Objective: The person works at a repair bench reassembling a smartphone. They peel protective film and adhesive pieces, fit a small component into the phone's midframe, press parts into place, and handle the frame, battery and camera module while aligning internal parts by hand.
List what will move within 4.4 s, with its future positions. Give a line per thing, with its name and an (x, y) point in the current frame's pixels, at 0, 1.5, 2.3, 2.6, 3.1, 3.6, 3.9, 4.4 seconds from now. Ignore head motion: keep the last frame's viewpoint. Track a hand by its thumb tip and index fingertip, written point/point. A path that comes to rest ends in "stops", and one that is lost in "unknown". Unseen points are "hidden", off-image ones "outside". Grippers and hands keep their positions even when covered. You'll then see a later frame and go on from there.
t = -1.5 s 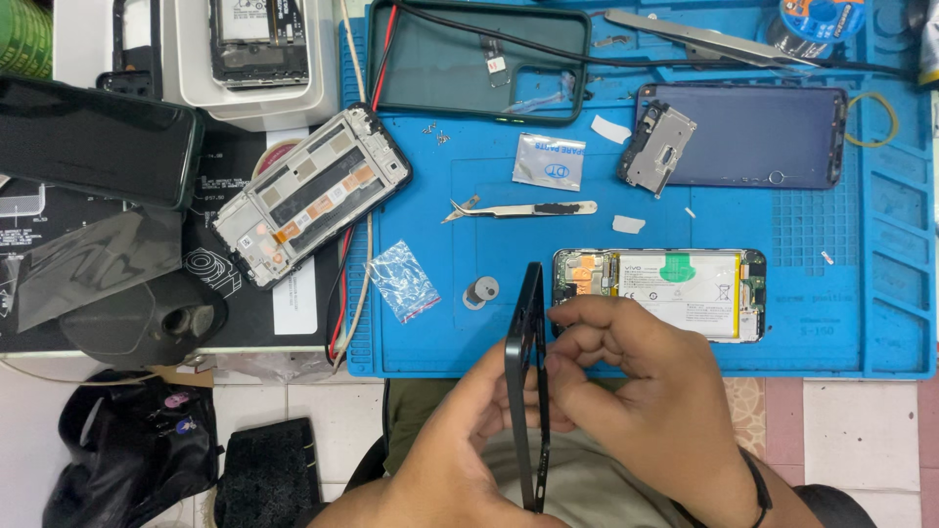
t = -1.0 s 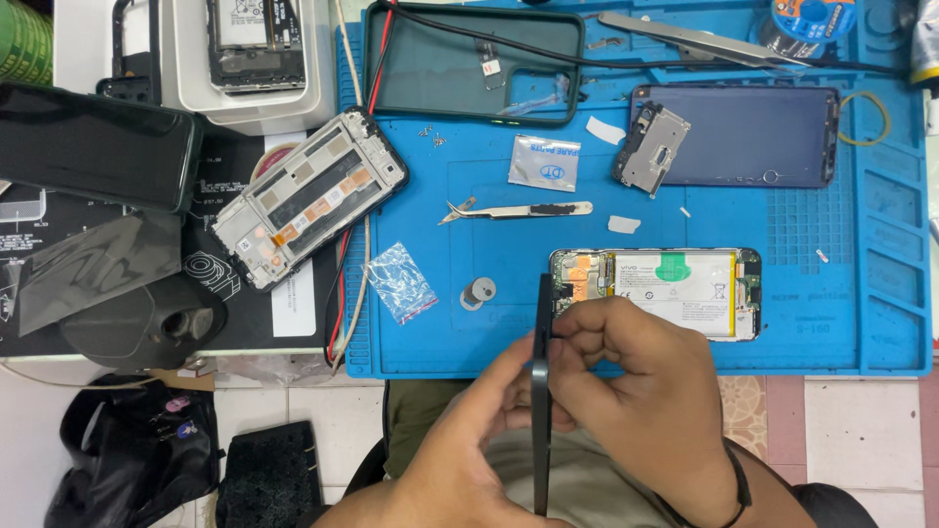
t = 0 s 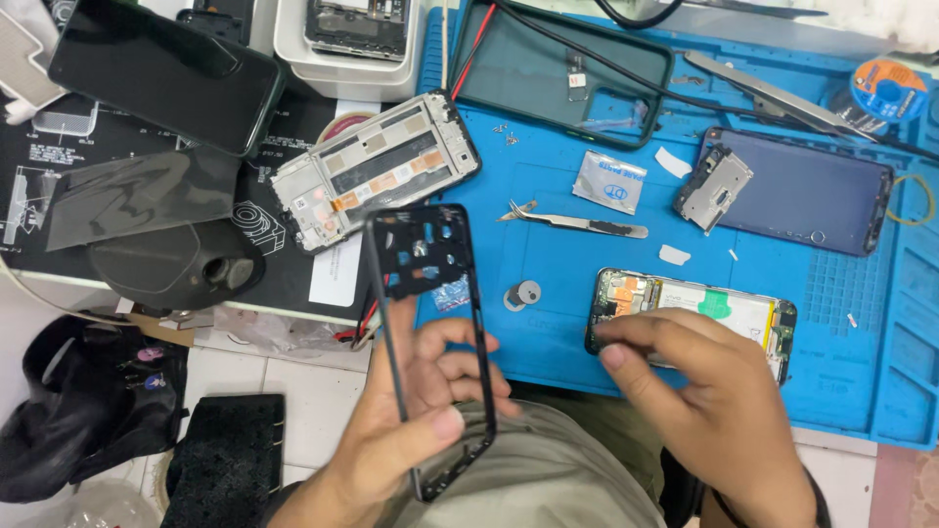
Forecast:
black phone midframe: (431, 349) (538, 293) (376, 306) (312, 287) (300, 280) (351, 296) (369, 292) (376, 298)
left hand: (452, 424)/(417, 274) (488, 299)/(553, 276) (405, 364)/(341, 236) (344, 376)/(264, 253) (306, 346)/(267, 234) (336, 334)/(352, 236) (347, 340)/(363, 242) (343, 341)/(381, 239)
right hand: (608, 360)/(607, 333) (471, 210)/(421, 119) (564, 256)/(545, 201) (566, 240)/(544, 188) (500, 213)/(482, 168) outside (359, 12)/(331, 7) outside

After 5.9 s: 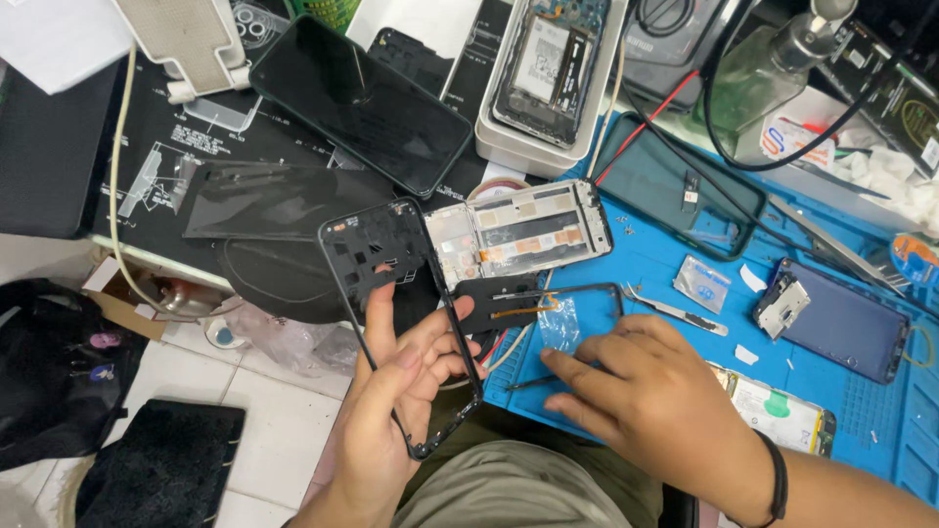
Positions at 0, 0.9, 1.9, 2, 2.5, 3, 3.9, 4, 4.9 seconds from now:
black phone midframe: (402, 326) (433, 330) (442, 330) (439, 330) (375, 333) (365, 324) (450, 334) (455, 336) (495, 365)
broken black frame with orange flex cable: (546, 334) (554, 340) (552, 343) (550, 343) (551, 337) (571, 322) (594, 345) (625, 337) (588, 389)
left hand: (404, 354)/(392, 266) (448, 371)/(430, 279) (469, 378)/(445, 286) (463, 377)/(439, 284) (385, 374)/(382, 276) (361, 366)/(371, 268) (446, 370)/(457, 280) (452, 371)/(462, 279) (494, 402)/(510, 315)
right hand: (561, 396)/(548, 361) (558, 310)/(564, 298) (563, 315)/(562, 294) (561, 319)/(557, 294) (581, 307)/(577, 288) (613, 294)/(609, 277) (633, 333)/(622, 322) (643, 326)/(629, 313) (633, 387)/(614, 363)

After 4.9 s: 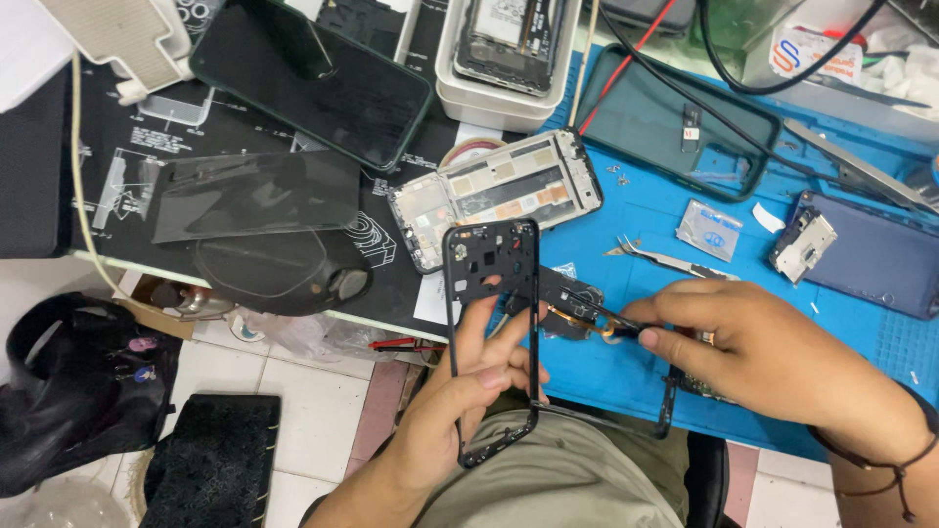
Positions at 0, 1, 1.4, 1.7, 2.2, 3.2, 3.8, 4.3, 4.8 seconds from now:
black phone midframe: (493, 337) (437, 332) (456, 331) (448, 322) (449, 344) (460, 376) (428, 375) (494, 392) (559, 371)
broken black frame with orange flex cable: (594, 352) (578, 343) stops
black motherboard cover plate: (359, 22) (359, 22) (346, 2) outside (526, 150) (646, 298) (873, 451) (880, 378) (822, 300)
black adhesive film sheet: hidden hidden hidden outside (543, 213) (612, 345) (820, 496) (829, 427) (788, 348)
left hand: (492, 375)/(507, 283) (458, 353)/(426, 285) (474, 352)/(441, 290) (464, 337)/(437, 279) (448, 381)/(447, 273) (438, 438)/(474, 313) (416, 428)/(447, 312) (485, 468)/(516, 330) (583, 436)/(539, 335)
right hand: (644, 346)/(624, 323) outside outside outside (622, 139)/(605, 116) (708, 321)/(690, 297) (833, 440)/(747, 388) (797, 349)/(745, 299) (768, 277)/(748, 236)

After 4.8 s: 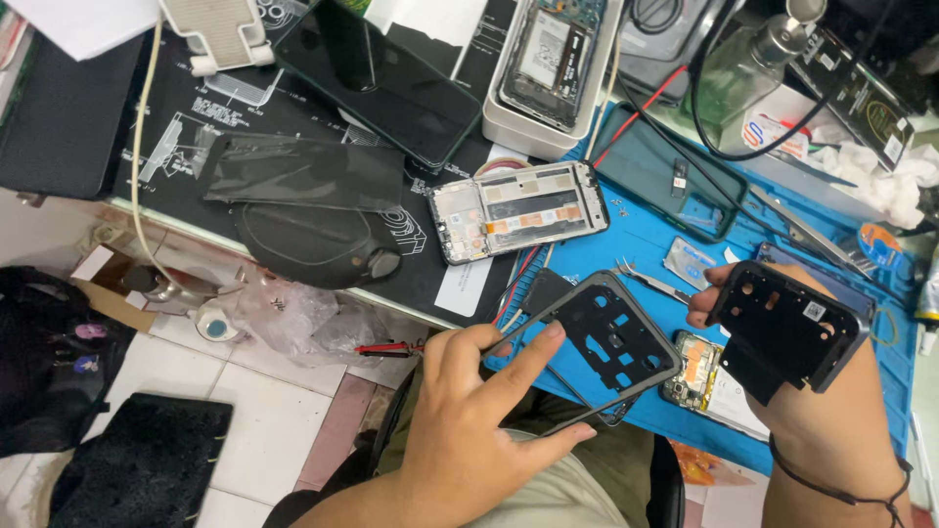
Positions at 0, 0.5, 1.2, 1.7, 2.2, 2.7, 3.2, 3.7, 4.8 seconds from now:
black phone midframe: (565, 370) (555, 357) (567, 359) (566, 391) (500, 354) (631, 373) (715, 367) (686, 347) (682, 397)
black motherboard cover plate: (788, 323) (747, 268) (742, 282) (787, 330) (622, 325) (720, 391) (785, 438) (733, 421) (707, 471)
black adhesive film sheet: (756, 370) (720, 317) (707, 334) (741, 385) (597, 376) (687, 428) (758, 463) (722, 453) hidden
left hand: (578, 434)/(554, 333) (574, 427)/(546, 323) (582, 429)/(550, 325) (578, 470)/(550, 350) (508, 404)/(507, 320) (630, 392)/(625, 330) (726, 412)/(718, 385) (713, 450)/(702, 379) (686, 484)/(682, 410)
right hand: (742, 308)/(726, 274) (731, 236)/(661, 237) (737, 255)/(664, 243) (768, 295)/(696, 272) (679, 361)/(684, 337) (767, 447)/(781, 429) (823, 504)/(841, 491) (770, 482)/(785, 466) (743, 509)/(787, 497)

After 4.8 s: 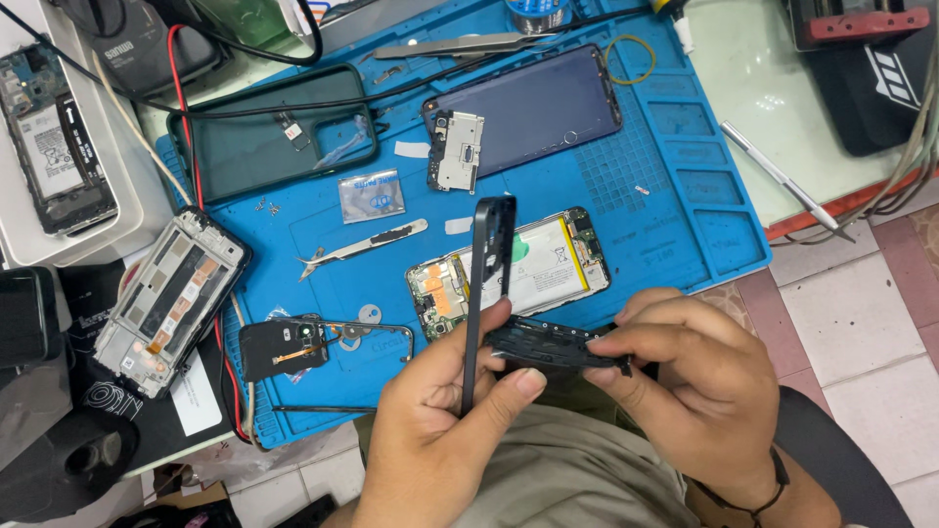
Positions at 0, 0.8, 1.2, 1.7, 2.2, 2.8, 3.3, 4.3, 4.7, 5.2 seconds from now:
black phone midframe: (486, 301) (507, 314) (512, 316) (516, 320) (510, 320) (502, 296) (512, 305) (535, 338) (538, 345) (534, 355)
black motherboard cover plate: (558, 346) (565, 352) (569, 350) (572, 349) (571, 352) (548, 342) (571, 352) (593, 360) (602, 364) (610, 367)
black adhesive film sheet: hidden (552, 378) (552, 378) (555, 391) (554, 390) (509, 357) (522, 360) (540, 386) (548, 389) (551, 399)
left hand: (528, 384)/(504, 308) (532, 397)/(511, 312) (536, 403)/(516, 315) (547, 407)/(524, 315) (537, 406)/(519, 315) (536, 364)/(494, 286) (542, 382)/(513, 290) (552, 420)/(541, 321) (553, 428)/(540, 326) (547, 439)/(534, 336)
right hand: (583, 372)/(602, 336) (603, 367)/(611, 347) (610, 363)/(617, 348) (586, 375)/(603, 328) (591, 379)/(595, 340) (581, 375)/(579, 344) (606, 365)/(606, 356) (625, 351)/(629, 344) (642, 350)/(646, 343) (659, 344)/(662, 343)

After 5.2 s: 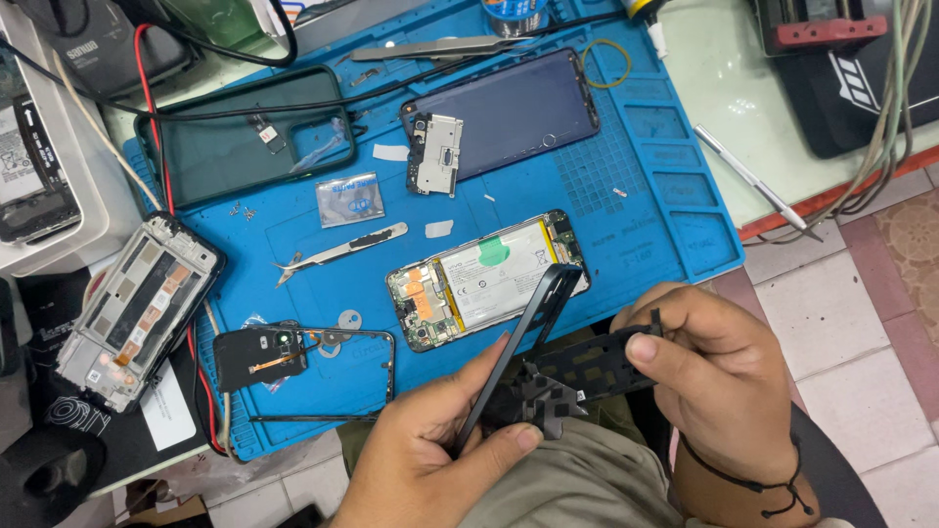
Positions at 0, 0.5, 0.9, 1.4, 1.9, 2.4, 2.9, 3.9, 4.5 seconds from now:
black phone midframe: (516, 356) (516, 366) (480, 355) (485, 346) (483, 344) (549, 324) (550, 372) (481, 362) (497, 393)
black motherboard cover plate: (591, 367) (612, 361) (713, 248) (693, 205) stops
black adhesive film sheet: (534, 400) (537, 410) (513, 401) (515, 411) (533, 413) (646, 391) (637, 337) (533, 402) (556, 374)
left hand: (531, 441)/(516, 338) (529, 451)/(517, 349) (505, 448)/(483, 341) (503, 454)/(477, 343) (518, 449)/(489, 331) (554, 404)/(582, 353) (537, 403)/(473, 333) (518, 399)/(507, 376) (482, 393)/(439, 326)
right hand: (639, 343)/(641, 342) (663, 335)/(664, 340) (768, 250)/(770, 247) (712, 218)/(747, 189) (581, 404)/(576, 383) (630, 377)/(667, 352) (623, 351)/(651, 324) (559, 405)/(540, 326) (596, 347)/(600, 315)

